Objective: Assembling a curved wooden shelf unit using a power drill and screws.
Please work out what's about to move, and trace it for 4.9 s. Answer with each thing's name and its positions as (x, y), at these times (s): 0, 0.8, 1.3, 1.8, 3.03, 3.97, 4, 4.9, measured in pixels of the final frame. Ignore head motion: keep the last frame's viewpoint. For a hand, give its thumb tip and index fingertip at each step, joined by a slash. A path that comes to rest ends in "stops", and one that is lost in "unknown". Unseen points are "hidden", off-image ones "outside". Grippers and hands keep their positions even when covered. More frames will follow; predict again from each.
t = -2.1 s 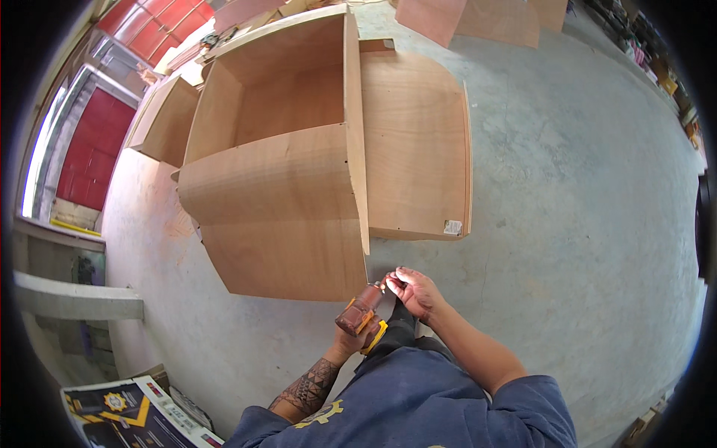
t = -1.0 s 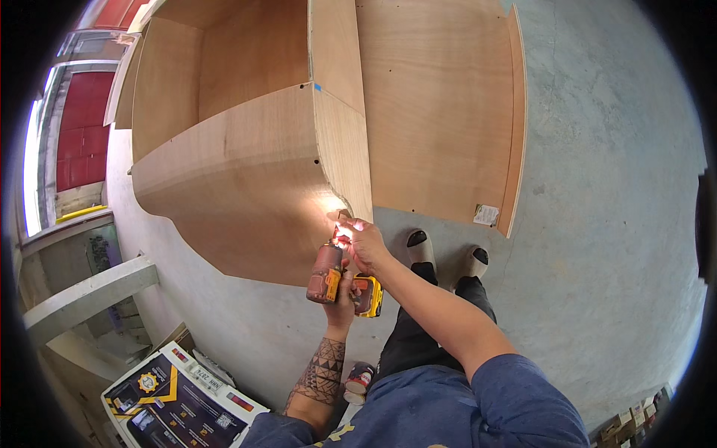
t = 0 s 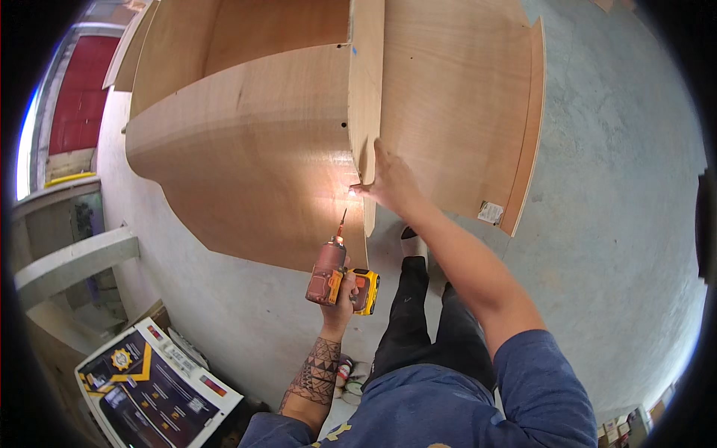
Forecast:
red and yellow cordless drill: (328, 273) (317, 283) (318, 248) (321, 246) (323, 243) (320, 243) (320, 242) (318, 250)
black screw: (344, 214) (340, 219) (352, 196) stops
left hand: (351, 275)/(349, 260) (340, 281)/(335, 266) (339, 252)/(332, 257) (342, 252)/(333, 255) (343, 248)/(339, 244) (338, 247)/(335, 239) (337, 247)/(335, 240) (339, 253)/(339, 252)
right hand: (356, 190)/(380, 144) (354, 235)/(370, 247) (353, 233)/(357, 247) (354, 231)/(356, 248) (352, 232)/(354, 247) (350, 235)/(351, 250) stops

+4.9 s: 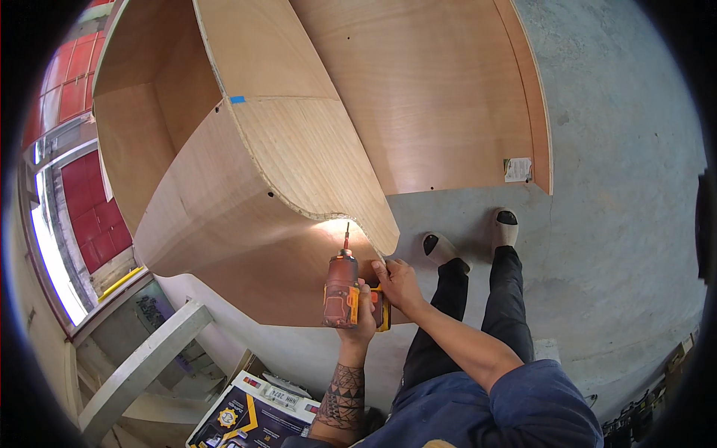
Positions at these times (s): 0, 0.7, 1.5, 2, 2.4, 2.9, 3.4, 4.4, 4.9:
red and yellow cordless drill: (342, 291) (343, 285) (343, 282) (342, 279) (339, 274) (353, 322) (359, 323) (339, 303) (333, 291)
left hand: (363, 286)/(364, 285) (366, 281)/(366, 281) (364, 279)/(365, 277) (367, 277)/(363, 271) (361, 277)/(360, 269) (375, 325)/(370, 315) (381, 327)/(377, 317) (363, 307)/(364, 296) (359, 292)/(357, 286)
right hand: (375, 261)/(384, 272) (376, 261)/(386, 271) (376, 263)/(384, 271) (375, 262)/(385, 271) (375, 256)/(385, 264) (376, 249)/(389, 255) (394, 250)/(399, 249) (363, 242)/(356, 240) (350, 236)/(344, 239)

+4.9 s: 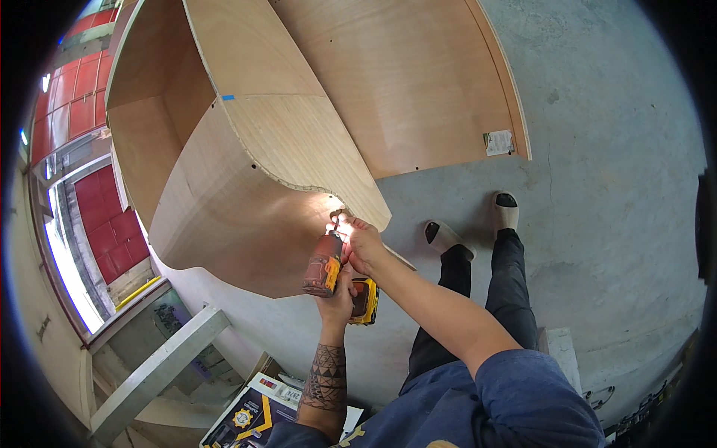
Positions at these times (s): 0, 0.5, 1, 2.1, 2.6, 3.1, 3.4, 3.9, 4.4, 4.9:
red and yellow cordless drill: (325, 265) (326, 265) (323, 261) (329, 256) (331, 251) (330, 251) (331, 250) (347, 311) (412, 385) (356, 371)
left hand: (348, 266)/(348, 262) (349, 265)/(348, 261) (347, 262)/(346, 266) (353, 256)/(351, 258) (355, 252)/(354, 253) (356, 249)/(356, 252) (357, 249)/(358, 250) (372, 315)/(369, 311) (417, 378)/(409, 375) (363, 371)/(359, 367)
right hand: (340, 215)/(335, 218) (341, 213)/(338, 216) (392, 233)/(399, 232) (376, 251)/(388, 259) (376, 251)/(390, 259) (376, 251)/(391, 258) (376, 250)/(393, 257) (392, 237)/(402, 231) (440, 234)/(438, 231) (329, 334)/(332, 327)

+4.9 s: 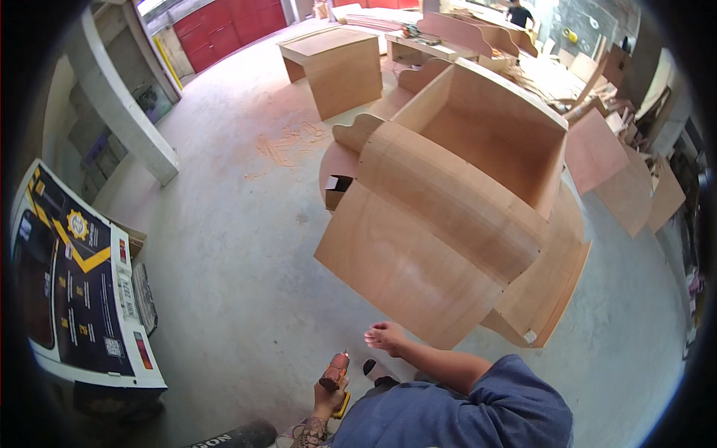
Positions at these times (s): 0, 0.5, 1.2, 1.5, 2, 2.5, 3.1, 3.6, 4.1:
red and yellow cordless drill: (334, 373) (318, 313) (313, 231) (311, 221) (306, 222) (322, 223) (332, 217) (335, 212) (337, 209)
black screw: hidden hidden hidden (340, 214) (333, 205) (353, 208) (360, 203) (354, 199) (354, 197)
left hand: (348, 379)/(338, 373) (331, 319)/(323, 313) (317, 237)/(319, 232) (314, 226)/(317, 221) (311, 223)/(311, 222) (323, 225)/(329, 219) (333, 220)/(335, 215) stops
right hand: (372, 329)/(372, 327) (344, 280)/(344, 279) (345, 219)/(342, 219) (346, 209)/(339, 215) (390, 217)/(414, 229) (386, 217)/(405, 225) (379, 227)/(405, 231) (365, 220)/(398, 228) (363, 220)/(395, 227)

